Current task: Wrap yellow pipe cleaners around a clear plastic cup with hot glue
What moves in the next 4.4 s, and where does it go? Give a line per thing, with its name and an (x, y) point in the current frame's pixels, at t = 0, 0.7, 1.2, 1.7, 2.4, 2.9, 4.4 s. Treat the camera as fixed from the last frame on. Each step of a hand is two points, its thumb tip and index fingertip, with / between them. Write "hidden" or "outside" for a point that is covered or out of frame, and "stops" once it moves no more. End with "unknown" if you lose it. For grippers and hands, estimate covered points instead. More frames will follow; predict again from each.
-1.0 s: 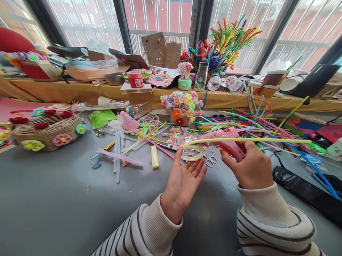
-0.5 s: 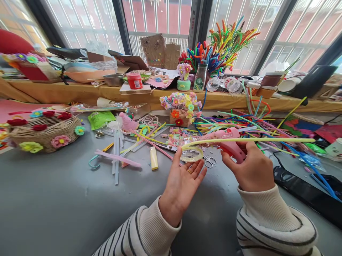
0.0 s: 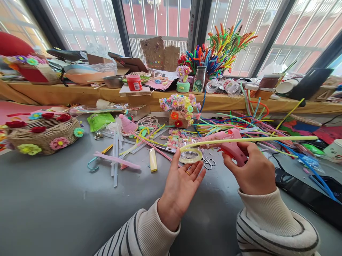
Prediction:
pink hot glue gun: (231, 142) (235, 142) (237, 142) (238, 142) (242, 142) (243, 142) (247, 143)
right hand: (225, 151)/(235, 145) (228, 153)/(239, 147) (228, 153)/(241, 147) (230, 153)/(242, 146) (233, 151)/(245, 145) (233, 152)/(247, 146) (234, 152)/(251, 148)

